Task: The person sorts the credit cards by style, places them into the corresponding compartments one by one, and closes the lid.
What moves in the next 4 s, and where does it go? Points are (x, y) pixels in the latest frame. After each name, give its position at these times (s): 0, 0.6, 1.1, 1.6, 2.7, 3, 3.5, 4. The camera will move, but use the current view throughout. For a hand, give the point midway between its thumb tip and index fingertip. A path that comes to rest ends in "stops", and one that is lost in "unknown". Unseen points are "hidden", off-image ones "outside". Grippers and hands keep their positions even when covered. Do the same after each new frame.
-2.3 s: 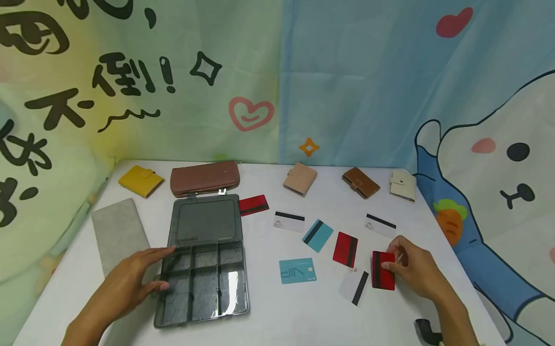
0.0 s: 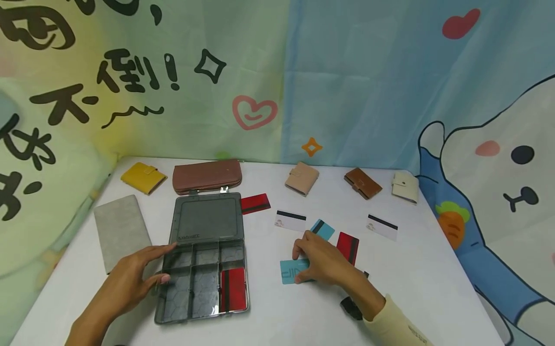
blue VIP card: (297, 271) (267, 248) (212, 290) (205, 292) stops
white card with black stripe: (290, 220) (290, 220) (290, 220) (290, 220) (279, 229) (258, 230) (196, 286) (176, 297)
right hand: (300, 267) (274, 234) (222, 271) (222, 273) (286, 218) (267, 215) (209, 265) (192, 275)

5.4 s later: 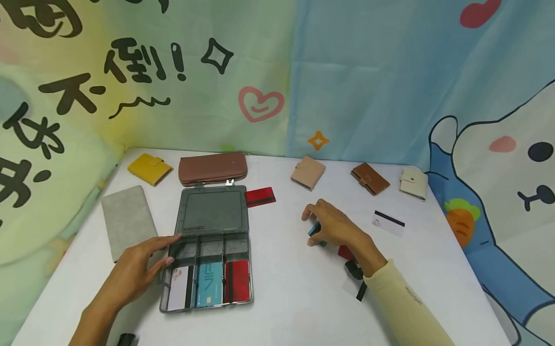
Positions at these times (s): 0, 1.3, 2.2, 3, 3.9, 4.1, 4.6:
blue card with black stripe: (317, 232) (258, 260) (209, 283) stops
red card with black stripe: (261, 197) (261, 197) (261, 197) (256, 199) (253, 254) (243, 271) (237, 280)
right hand: (313, 230) (265, 242) (219, 262) (262, 198) (262, 237) (251, 255) (252, 263)

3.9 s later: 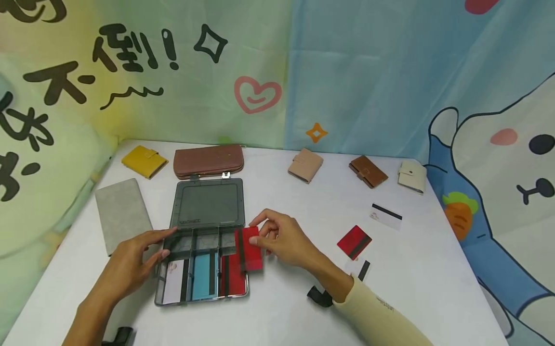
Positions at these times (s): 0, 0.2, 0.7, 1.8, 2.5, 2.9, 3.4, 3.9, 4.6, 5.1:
red card with black stripe: (249, 249) (238, 266) (233, 275) (229, 278) (229, 278) hidden hidden hidden hidden hidden
red card with black stripe: (355, 242) (355, 242) (355, 242) (338, 244) (239, 272) (232, 278) stops
white card with black stripe: (356, 270) (356, 270) (356, 270) (356, 270) (356, 270) (356, 270) (356, 270) (350, 276) (249, 276) (185, 275)
right hand: (258, 232) (247, 249) (248, 257) (336, 236) (250, 249) (242, 257) (309, 260) (345, 269) (255, 254) (196, 256)

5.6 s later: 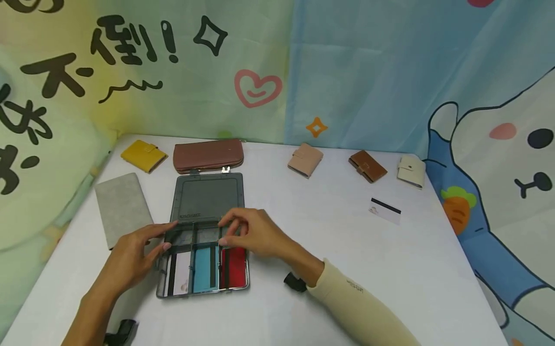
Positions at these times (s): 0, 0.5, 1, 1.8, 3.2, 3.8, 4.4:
gray plastic compartment box with lid: (206, 235) (205, 234) (206, 234) (206, 235) (221, 238) (232, 235) (232, 245)
white card with black stripe: (385, 210) (385, 210) (383, 207) (244, 244) (199, 266) (199, 266) hidden
left hand: (184, 232) (184, 233) (184, 232) (184, 233) (198, 239) (194, 212) (224, 238)
right hand: (231, 231) (336, 190) (380, 203) (255, 227) (264, 194) (287, 183) (262, 259)

